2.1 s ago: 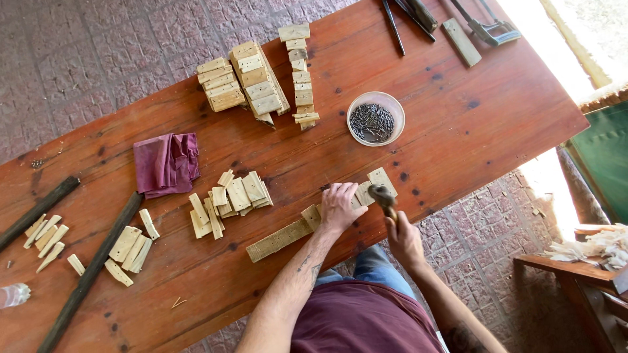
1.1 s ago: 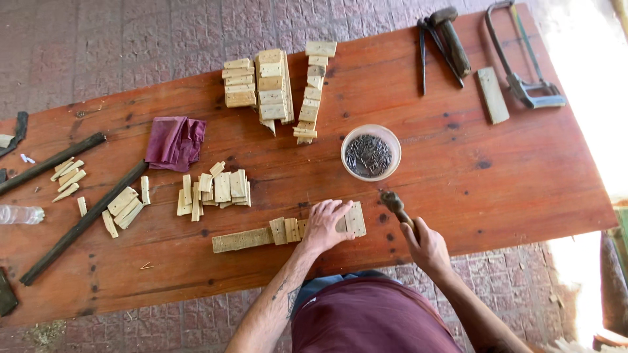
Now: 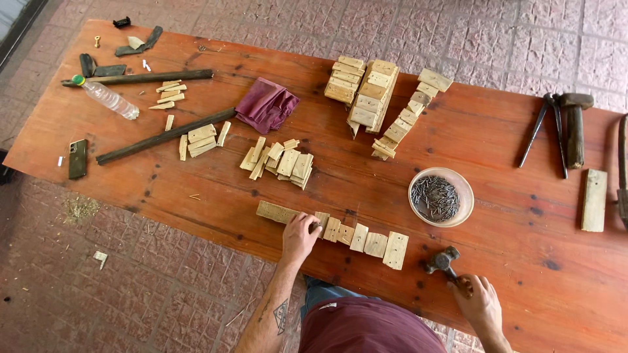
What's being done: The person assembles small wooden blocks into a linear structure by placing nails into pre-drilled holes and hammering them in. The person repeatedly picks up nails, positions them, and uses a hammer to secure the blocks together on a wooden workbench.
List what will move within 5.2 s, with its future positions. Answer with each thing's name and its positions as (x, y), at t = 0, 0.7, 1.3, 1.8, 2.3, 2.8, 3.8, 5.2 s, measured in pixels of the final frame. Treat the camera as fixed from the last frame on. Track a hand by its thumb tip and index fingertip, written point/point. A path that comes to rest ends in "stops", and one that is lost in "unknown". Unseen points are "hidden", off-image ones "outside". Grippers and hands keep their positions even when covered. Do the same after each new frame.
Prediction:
wooden strip with nailed blocks: (332, 229) (330, 229) (331, 229) (321, 210) (322, 215) (324, 209) (298, 138) (309, 100)
left hand: (320, 228)/(317, 222) (312, 227)/(313, 220) (289, 229)/(297, 211) (280, 239)/(278, 221) (300, 245)/(301, 235) (313, 174)/(303, 140) (255, 160)/(252, 141) (288, 210)/(297, 198)
right hand: (448, 286)/(459, 278) (410, 240)/(411, 234) (395, 241)/(406, 240) (358, 230)/(366, 230) (303, 235)/(329, 233) (310, 273)/(336, 255) (287, 183)/(308, 173) (399, 238)/(400, 238)

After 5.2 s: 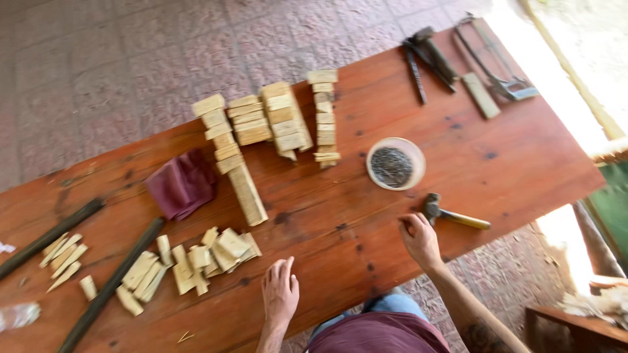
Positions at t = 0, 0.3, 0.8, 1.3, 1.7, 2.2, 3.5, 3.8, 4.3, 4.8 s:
yellow-handled hammer: (452, 216) (452, 216) (452, 216) (452, 216) (449, 222) (449, 138) (406, 74) stops
plastic tub of nails: (395, 164) (395, 164) (381, 110) (375, 92) stops
left hand: (294, 276)/(294, 259) (328, 261)/(314, 241) (340, 257)/(309, 241) (339, 257)/(308, 241) (339, 256)/(308, 240) (339, 256)/(308, 242) (341, 259)/(308, 244) (342, 256)/(311, 240) (374, 290)/(356, 269) (392, 288)/(379, 269)
right hand: (399, 223)/(399, 222) (409, 198)/(403, 185) (387, 134)/(382, 131) (420, 139)/(418, 127) (454, 235)/(454, 216) (450, 149)/(450, 142) (427, 121)/(425, 97) (435, 228)/(431, 212) (434, 269)/(431, 253) (450, 259)/(450, 239)

